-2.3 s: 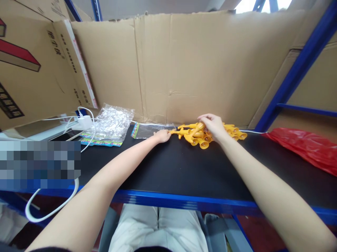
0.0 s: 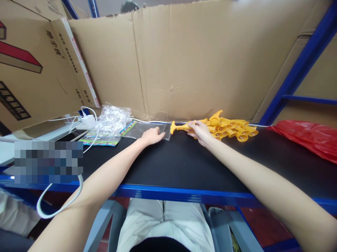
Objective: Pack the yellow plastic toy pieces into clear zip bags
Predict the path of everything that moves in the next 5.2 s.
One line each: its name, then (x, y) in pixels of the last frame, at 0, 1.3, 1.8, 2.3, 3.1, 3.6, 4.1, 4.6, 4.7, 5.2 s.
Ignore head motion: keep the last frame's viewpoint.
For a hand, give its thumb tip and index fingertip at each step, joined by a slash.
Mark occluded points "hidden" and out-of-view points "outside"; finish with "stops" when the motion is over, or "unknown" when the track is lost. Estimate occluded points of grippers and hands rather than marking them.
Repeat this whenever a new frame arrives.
clear zip bag with colorful header: (147, 131) hidden (158, 132) (157, 132) (157, 133) stops
yellow plastic toy horn: (181, 127) (169, 136) (156, 135) (152, 134) (148, 133) (147, 132) (151, 137) (152, 139) (152, 138) (148, 139)
right hand: (187, 124)/(190, 124) (176, 140)/(172, 138) (163, 137)/(159, 134) (156, 136)/(154, 134) (155, 141)/(157, 138) (155, 140)/(156, 135) (158, 139)/(152, 136) (165, 140)/(159, 137) (173, 138)/(169, 136) (189, 135)/(189, 132)

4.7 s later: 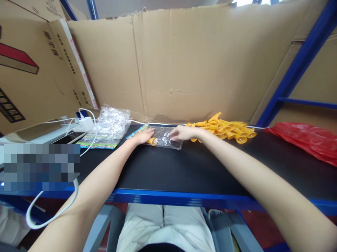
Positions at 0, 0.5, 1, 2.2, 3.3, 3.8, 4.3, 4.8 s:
clear zip bag with colorful header: (158, 137) (157, 137) (156, 137) (168, 141) (166, 139) (162, 137) (158, 136) (158, 136)
yellow plastic toy horn: (151, 141) (147, 141) (147, 141) (160, 146) (159, 144) (151, 143) stops
yellow plastic toy horn: (182, 132) (182, 133) (184, 129) (170, 138) (167, 133) (158, 133) stops
yellow plastic toy horn: hidden hidden hidden hidden hidden hidden (190, 131) (193, 120)
left hand: (154, 132)/(156, 130) (152, 133)/(153, 130) (150, 133)/(150, 129) (159, 125)/(163, 129) (162, 131)/(162, 132) (159, 131)/(159, 129) (155, 131)/(154, 128) (155, 131)/(154, 128)
right hand: (173, 140)/(168, 139) (188, 137)/(188, 135) (191, 132)/(187, 127) (173, 141)/(174, 138) (177, 145)/(171, 139) (187, 131)/(186, 134) (194, 138)/(190, 134) (190, 123)/(194, 113)

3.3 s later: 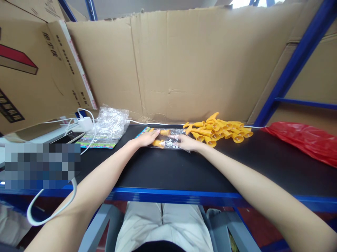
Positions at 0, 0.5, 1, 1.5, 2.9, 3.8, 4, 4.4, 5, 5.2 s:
clear zip bag with colorful header: (165, 139) (161, 136) (157, 135) (157, 135) (157, 137) (159, 140) (161, 140) (164, 142) stops
yellow plastic toy horn: (157, 143) (148, 142) (148, 142) (148, 142) (148, 142) (147, 145) (149, 145) (154, 148) stops
yellow plastic toy horn: (164, 132) (156, 132) (156, 132) (156, 132) (156, 132) (153, 136) (155, 136) (161, 138) stops
yellow plastic toy horn: hidden hidden (188, 130) (191, 120) (173, 138) (171, 137) (171, 136) (172, 135) (168, 135) (166, 134)
left hand: (160, 130)/(160, 131) (158, 131)/(158, 128) (153, 131)/(152, 128) (154, 131)/(153, 128) (152, 129)/(153, 131) (152, 127)/(151, 127) (154, 129)/(151, 128) (161, 134)/(159, 133) (159, 130)/(156, 128) (157, 127)/(156, 125)
right hand: (175, 144)/(169, 138) (185, 130)/(185, 133) (193, 137)/(189, 134) (188, 122)/(192, 113) (182, 141)/(184, 142) (179, 139)/(181, 140) (180, 138)/(182, 139) (184, 137)/(183, 141) (175, 138)/(174, 134) (173, 138)/(170, 134)

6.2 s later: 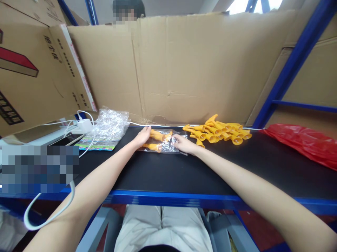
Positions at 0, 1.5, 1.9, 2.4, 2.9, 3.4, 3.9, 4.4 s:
clear zip bag with colorful header: (163, 141) (155, 137) (157, 139) (162, 141) (162, 142) (162, 143) (162, 143) (160, 140)
yellow plastic toy horn: (200, 144) (183, 143) (174, 141) (172, 141) (167, 143) (168, 144) (168, 145) (161, 144)
left hand: (151, 127)/(153, 128) (148, 130)/(145, 127) (151, 131)/(149, 127) (158, 130)/(156, 127) (161, 131)/(156, 126) (165, 138)/(157, 126) unknown
right hand: (172, 144)/(170, 138) (187, 142)/(183, 142) (182, 139)/(180, 141) (181, 142)/(181, 145) (177, 143)/(180, 147) (173, 145)/(176, 148) (176, 140)/(175, 142) (173, 144)/(167, 143)

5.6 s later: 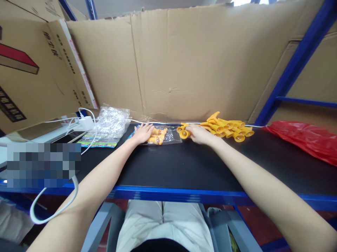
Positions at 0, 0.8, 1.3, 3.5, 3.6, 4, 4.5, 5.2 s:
clear zip bag with colorful header: (158, 135) (163, 137) (165, 137) (164, 140) (166, 139) (167, 141) (165, 150) (160, 152)
yellow plastic toy horn: (184, 133) (176, 135) (170, 134) hidden hidden hidden hidden hidden
left hand: (154, 127)/(154, 124) (154, 123)/(156, 125) (158, 123)/(163, 127) (155, 133)/(160, 127) (154, 133)/(159, 129) (155, 130)/(157, 130) (161, 132)/(161, 131) (157, 131)/(156, 133)
right hand: (190, 134)/(186, 134) (181, 138)/(177, 135) (177, 138)/(174, 135) (175, 135)/(179, 139) (178, 134)/(182, 138) (186, 127)/(193, 130) (183, 135)/(186, 138) (180, 131)/(180, 132)

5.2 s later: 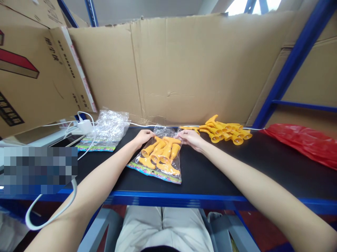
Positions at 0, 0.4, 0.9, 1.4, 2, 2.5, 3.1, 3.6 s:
left hand: (156, 135)/(155, 136) (156, 134)/(155, 135) (155, 136)/(156, 134) (152, 137)/(155, 136) (148, 138)/(151, 141) (152, 137)/(154, 139) (151, 139)/(153, 140) (154, 136)/(158, 138)
right hand: (179, 134)/(179, 136) (179, 135)/(180, 137) (180, 136)/(181, 135) (184, 135)/(180, 136) (185, 137)/(182, 142) (182, 140)/(182, 144) (178, 141)/(181, 140) (181, 130)/(186, 139)

